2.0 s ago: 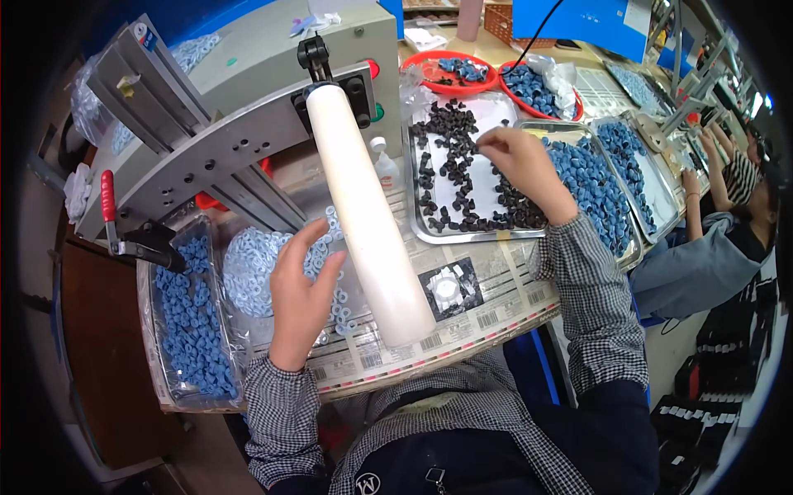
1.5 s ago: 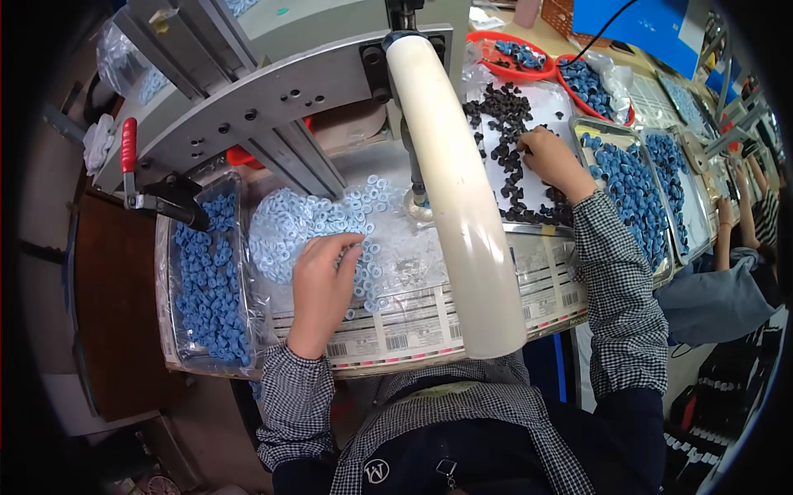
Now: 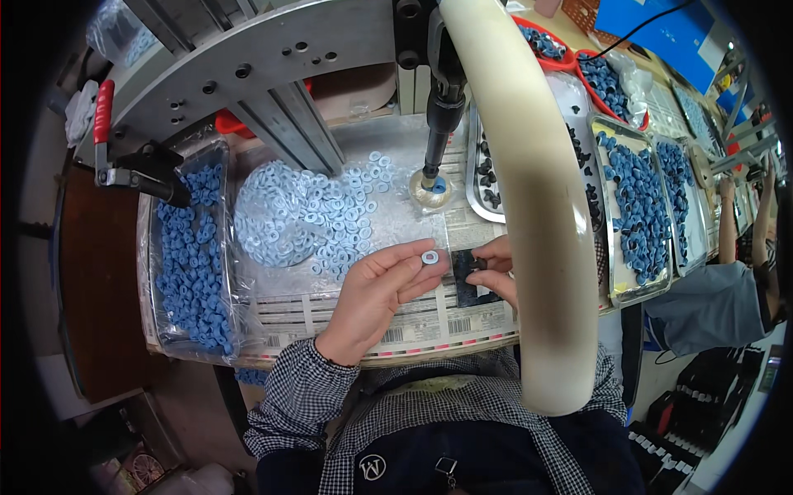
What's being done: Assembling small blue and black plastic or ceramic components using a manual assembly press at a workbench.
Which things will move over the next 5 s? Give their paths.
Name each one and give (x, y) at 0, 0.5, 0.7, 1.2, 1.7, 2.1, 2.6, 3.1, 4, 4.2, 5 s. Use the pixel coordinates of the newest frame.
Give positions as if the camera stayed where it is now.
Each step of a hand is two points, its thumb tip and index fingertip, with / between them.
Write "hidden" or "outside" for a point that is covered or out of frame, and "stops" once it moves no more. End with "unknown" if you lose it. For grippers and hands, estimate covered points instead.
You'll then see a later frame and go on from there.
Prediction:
small black plastic part: (478, 264) (446, 271) (445, 276) (441, 271) (428, 289) (479, 252) (514, 247) (499, 270) (447, 290) (448, 293) hidden
light blue ring washer: (430, 257) (436, 268) (439, 271) (435, 270) (422, 290) (473, 253) (509, 248) (485, 264) (442, 291) (443, 292) (428, 197)
blue plastic cap: hidden hidden hidden hidden hidden hidden (189, 245) (381, 288) (436, 291) (435, 291) (424, 198)
left hand: (418, 262)/(434, 244) (426, 273)/(441, 266) (430, 277)/(442, 268) (425, 273)/(433, 263) (404, 295)/(411, 284) (202, 236)/(200, 224) (194, 251)/(185, 233) (380, 301)/(380, 270) (437, 309)/(436, 275) (436, 305)/(434, 268) (485, 239)/(501, 216)
right hand: (472, 276)/(477, 251) (450, 277)/(455, 266) (451, 282)/(454, 271) (446, 281)/(442, 258) (431, 302)/(422, 280) (481, 264)/(480, 244) (514, 257)/(514, 236) (503, 280)/(505, 263) (452, 303)/(449, 277) (453, 304)/(449, 281) (538, 215)/(535, 197)

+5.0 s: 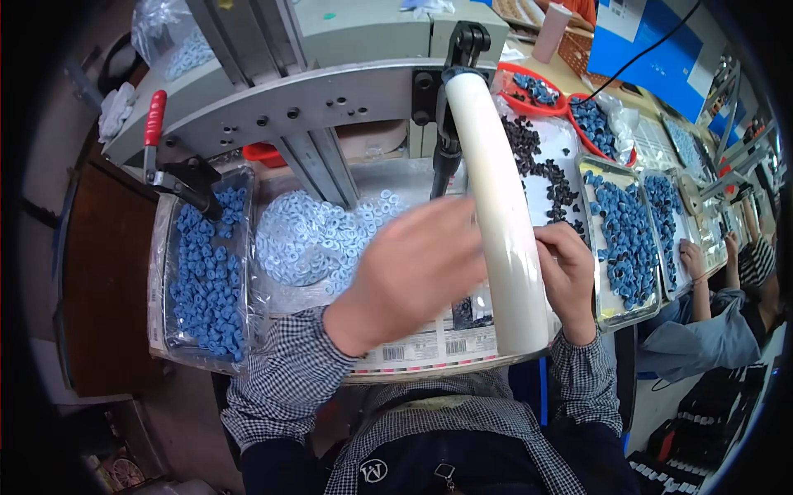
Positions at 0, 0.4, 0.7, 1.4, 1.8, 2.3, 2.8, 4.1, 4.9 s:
cream press lever handle: (501, 208) (501, 208) (501, 208) hidden hidden (490, 170) (537, 217) stops
light blue ring washer: (431, 226) (415, 107) outside (430, 181) (435, 216) hidden hidden hidden hidden
blue plastic cap: (429, 234) (418, 110) outside (439, 221) (439, 218) hidden hidden (441, 221) (441, 221)
small black plastic part: hidden hidden hidden hidden hidden hidden hidden (528, 235) (483, 268)
right hand: (526, 246)/(524, 231) (444, 228)/(440, 210) (492, 213)/(495, 197) (572, 199)/(578, 181) outside (396, 462)/(438, 411) (529, 216)/(526, 207) (538, 235)/(530, 226) (506, 272)/(503, 259)

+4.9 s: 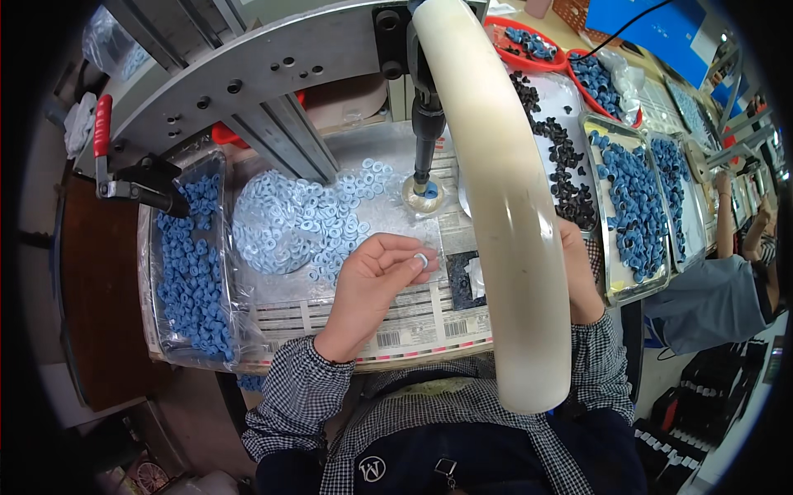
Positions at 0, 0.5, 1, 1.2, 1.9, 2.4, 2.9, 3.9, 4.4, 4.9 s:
small black plastic part: (483, 241) (442, 272) (442, 272) (442, 271) (441, 270) (443, 273) (440, 281) (495, 274) (455, 290) (438, 290)
light blue ring washer: (420, 260) (430, 271) (437, 272) (438, 273) (436, 269) (437, 273) (433, 283) (443, 287) (449, 289) (433, 290)
blue plastic cap: hidden hidden hidden hidden hidden hidden hidden (262, 281) (426, 286) (426, 290)
left hand: (415, 259)/(425, 246) (423, 270)/(430, 248) (433, 278)/(429, 249) (434, 280)/(428, 252) (432, 277)/(438, 265) (427, 273)/(433, 265) (369, 306)/(372, 284) (261, 294)/(250, 264) (427, 297)/(423, 267) (429, 304)/(427, 267)
right hand: (509, 245)/(505, 231) (457, 282)/(445, 265) (465, 283)/(453, 269) (461, 282)/(453, 270) (449, 285)/(440, 266) (444, 288)/(432, 260) (443, 297)/(434, 272) (502, 285)/(497, 269) (464, 298)/(461, 277) (446, 298)/(440, 275)

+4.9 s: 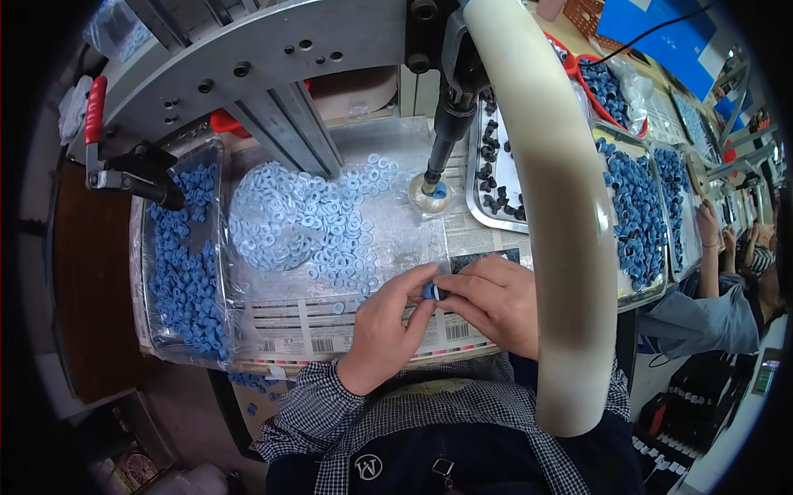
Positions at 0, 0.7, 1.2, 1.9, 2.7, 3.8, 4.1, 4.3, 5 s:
cream press lever handle: (563, 204) (563, 204) outside hidden hidden (556, 202) stops
small black plastic part: (442, 293) (459, 289) (432, 255) (392, 203) (430, 184) stops
light blue ring washer: (436, 292) (453, 289) (431, 253) (399, 202) (435, 184) hidden hidden hidden hidden
blue plastic cap: (429, 292) (446, 289) hidden (407, 202) (442, 188) stops
small black plastic part: hidden hidden hidden hidden hidden hidden (526, 176) (527, 183) (532, 215)
left hand: (430, 306)/(431, 269) (439, 295)/(451, 262) unknown
right hand: (450, 302)/(445, 278) (463, 303)/(460, 280) (483, 205)/(483, 185) (637, 201)/(643, 181) unknown

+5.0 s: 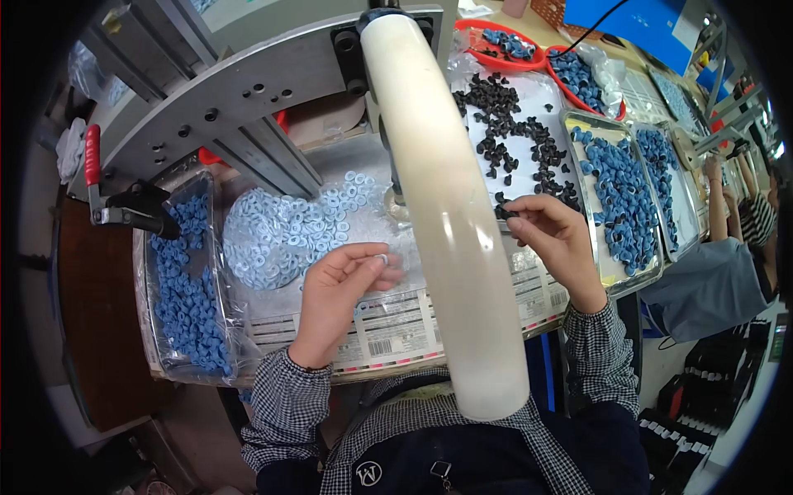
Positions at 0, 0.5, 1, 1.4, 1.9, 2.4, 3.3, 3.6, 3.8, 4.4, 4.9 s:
small black plastic part: (506, 213) (457, 268) (430, 282) (432, 279) (497, 246) (479, 260) (481, 279) (476, 276) (447, 295) (426, 302) hidden
light blue ring washer: (382, 260) (420, 276) (425, 282) (424, 280) (492, 248) (474, 262) (453, 283) (445, 290) (440, 295) (420, 301) hidden
blue plastic cap: hidden hidden hidden hidden hidden (197, 239) (357, 307) (391, 297) (412, 296) (416, 301) (421, 303)
left hand: (371, 256)/(382, 247) (409, 276)/(421, 261) (416, 284)/(430, 268) (415, 281)/(426, 270) (235, 276)/(241, 262) (204, 244)/(196, 235) (352, 316)/(349, 294) (392, 307)/(384, 281) (411, 307)/(401, 276) (417, 312)/(413, 274) (419, 311)/(423, 273)
right hand: (509, 224)/(508, 204) (459, 279)/(455, 258) (439, 290)/(431, 271) (443, 288)/(437, 268) (496, 257)/(498, 239) (477, 275)/(478, 255) (485, 287)/(485, 270) (480, 284)/(478, 267) (453, 308)/(449, 283) (430, 313)/(426, 290) (432, 312)/(429, 290)

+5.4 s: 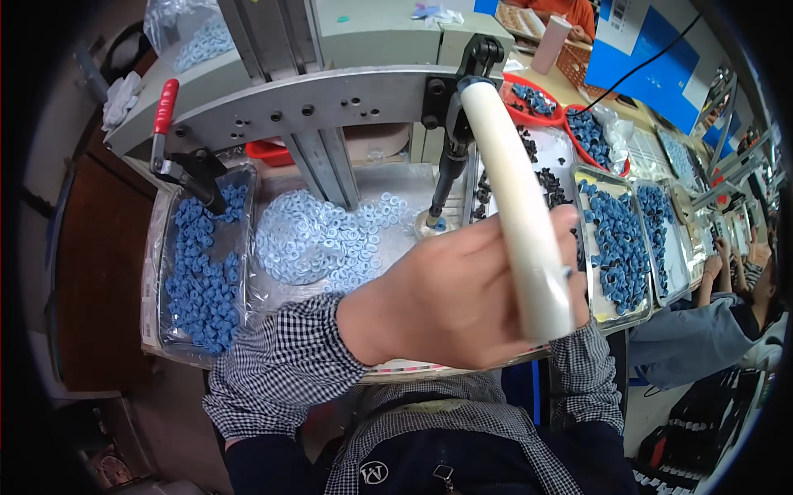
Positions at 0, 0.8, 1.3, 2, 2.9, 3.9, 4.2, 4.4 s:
cream press lever handle: (519, 208) hidden hidden (520, 98) (512, 222) stops
blue plastic cap: (567, 271) (405, 219) (448, 223) hidden (447, 221) stops
light blue ring washer: hidden hidden hidden hidden hidden (423, 280) (435, 288) (437, 294)
left hand: (536, 279)/(565, 260) (396, 233)/(390, 209) (442, 232)/(444, 211) (439, 236)/(422, 192) (356, 258)/(360, 244) (417, 281)/(428, 270) (429, 289)/(441, 276) (432, 293)/(443, 279)
right hand: (511, 232)/(512, 218) (617, 236)/(621, 224) (566, 213)/(571, 194) (431, 410)/(462, 293) (506, 215)/(509, 209) (492, 288)/(488, 272) (470, 299)/(466, 285) (460, 302)/(453, 285)

